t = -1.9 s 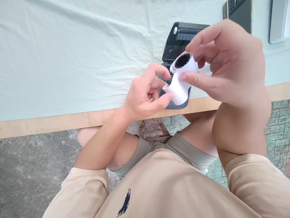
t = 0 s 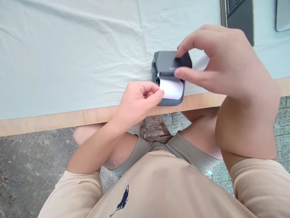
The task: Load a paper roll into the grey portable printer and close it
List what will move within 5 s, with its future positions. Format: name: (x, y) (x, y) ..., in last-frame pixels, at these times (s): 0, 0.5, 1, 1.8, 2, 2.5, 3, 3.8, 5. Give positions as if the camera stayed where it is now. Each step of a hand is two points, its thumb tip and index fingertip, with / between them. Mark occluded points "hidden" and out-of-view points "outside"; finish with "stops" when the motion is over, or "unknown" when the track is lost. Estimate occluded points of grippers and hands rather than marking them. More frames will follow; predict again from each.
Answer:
grey portable printer: (170, 78) (169, 79) (170, 69) (149, 61) (151, 61) (157, 64) (155, 63) (153, 62) (157, 61)
paper roll with wide black core: (171, 87) hidden hidden hidden hidden (158, 66) (173, 67) (192, 75) (192, 75)
paper roll with narrow core: (202, 62) (202, 62) (202, 62) (202, 62) (202, 62) (202, 62) (211, 59) (222, 55) (163, 57)
left hand: (162, 93)/(160, 102) (160, 77)/(154, 75) (155, 74)/(151, 63) (124, 38)/(149, 60) (125, 40)/(147, 62) (134, 53)/(154, 65) (138, 53)/(152, 68) (133, 52)/(152, 65) (150, 60)/(152, 62)
right hand: (174, 72)/(174, 63) (180, 73)/(192, 90) unknown

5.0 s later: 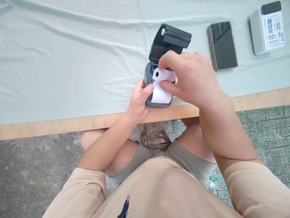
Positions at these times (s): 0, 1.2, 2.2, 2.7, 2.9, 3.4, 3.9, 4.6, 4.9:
grey portable printer: (159, 78) (164, 82) (159, 83) (162, 78) (159, 76) (165, 80) (155, 74) (157, 74) (158, 75)
paper roll with wide black core: (188, 89) (188, 89) (188, 89) (188, 89) (188, 89) (188, 89) (188, 89) (204, 86) (173, 85)
paper roll with narrow core: (164, 75) (164, 81) (164, 79) (163, 78) (160, 76) (171, 85) (183, 79) (207, 67) (207, 67)
left hand: (154, 78)/(155, 78) (157, 95)/(156, 78) (140, 72)/(153, 79) (138, 72)/(154, 77) (141, 71)/(156, 77) (157, 80)/(160, 77) (138, 69)/(155, 75) (142, 69)/(158, 73) (149, 73)/(156, 76)
right hand: (167, 79)/(159, 73) (182, 42)/(168, 60) (162, 99)/(154, 65) unknown

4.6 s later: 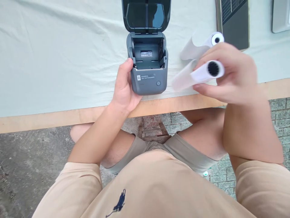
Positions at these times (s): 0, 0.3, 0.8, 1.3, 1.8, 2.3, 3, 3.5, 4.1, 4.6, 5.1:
grey portable printer: (148, 58) (148, 58) (153, 60) (154, 61) (158, 70) (154, 69) (155, 68) (155, 64) stops
paper roll with wide black core: (205, 73) (165, 71) (157, 63) (155, 62) hidden hidden hidden (163, 69) (193, 54) (190, 81) (190, 81)
left hand: (128, 50)/(150, 56) (136, 55)/(146, 60) (140, 58)/(147, 59) (152, 73)/(149, 61) (152, 82)/(151, 63) (132, 55)/(147, 62) (132, 61)/(143, 67) (136, 54)/(154, 66) (148, 65)/(154, 67) stops
right hand: (186, 88)/(189, 78) (164, 83)/(156, 75) (158, 67)/(154, 49) (189, 35)/(187, 36) (157, 64)/(164, 39) (152, 71)/(161, 39) (157, 78)/(170, 45) (165, 62)/(165, 63) (187, 71)/(187, 58) (214, 58)/(220, 49) unknown

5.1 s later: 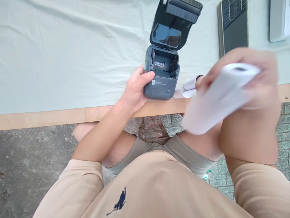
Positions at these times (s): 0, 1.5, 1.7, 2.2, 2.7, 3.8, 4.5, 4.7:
grey portable printer: (162, 66) (164, 72) (164, 72) (162, 71) (161, 66) (159, 65) (160, 64) (162, 64)
paper roll with wide black core: (191, 86) (191, 86) (191, 86) (191, 86) (191, 86) (191, 86) (201, 87) (193, 90)
paper roll with narrow core: hidden hidden hidden hidden (161, 65) hidden (212, 58) (212, 58)
left hand: (156, 67)/(158, 69) (162, 87)/(157, 67) (149, 65)/(160, 65) (143, 61)/(155, 63) (140, 58)/(157, 62) (150, 64)/(156, 65) (151, 65)/(155, 63) (153, 67)/(156, 63)

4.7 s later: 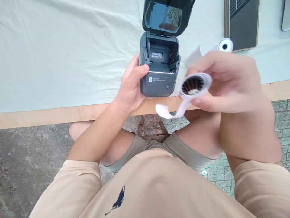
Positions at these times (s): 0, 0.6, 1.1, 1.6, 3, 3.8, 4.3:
grey portable printer: (159, 58) (160, 61) (158, 60) (163, 62) (163, 64) (158, 65) (158, 61)
paper roll with wide black core: (194, 88) (169, 60) (157, 58) (164, 65) (166, 66) (177, 64) (195, 79)
left hand: (149, 62)/(153, 56) (152, 67)/(153, 56) (153, 66)/(153, 55) (163, 84)/(156, 55) (143, 54)/(156, 55) (153, 67)/(155, 55) (146, 59)/(151, 53)
right hand: (186, 97)/(191, 86) (158, 66)/(163, 49) (157, 81)/(164, 75) (205, 31)/outside (165, 82)/(164, 59) (183, 75)/(187, 71) (210, 76)/(210, 65)

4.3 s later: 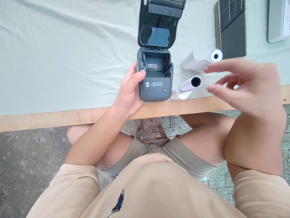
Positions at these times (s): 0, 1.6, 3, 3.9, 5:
grey portable printer: (155, 68) (158, 71) (161, 80) (160, 71) (158, 69)
paper roll with narrow core: (208, 61) (163, 70) hidden (166, 72) (252, 34)
left hand: (144, 67)/(149, 61) (154, 77)/(151, 63) (140, 64)/(155, 67) (149, 68)/(156, 65) (146, 67)/(153, 64)
right hand: (204, 83)/(204, 72) (235, 3)/outside (159, 87)/(157, 48) (163, 90)/(157, 74) (217, 59)/(230, 42)

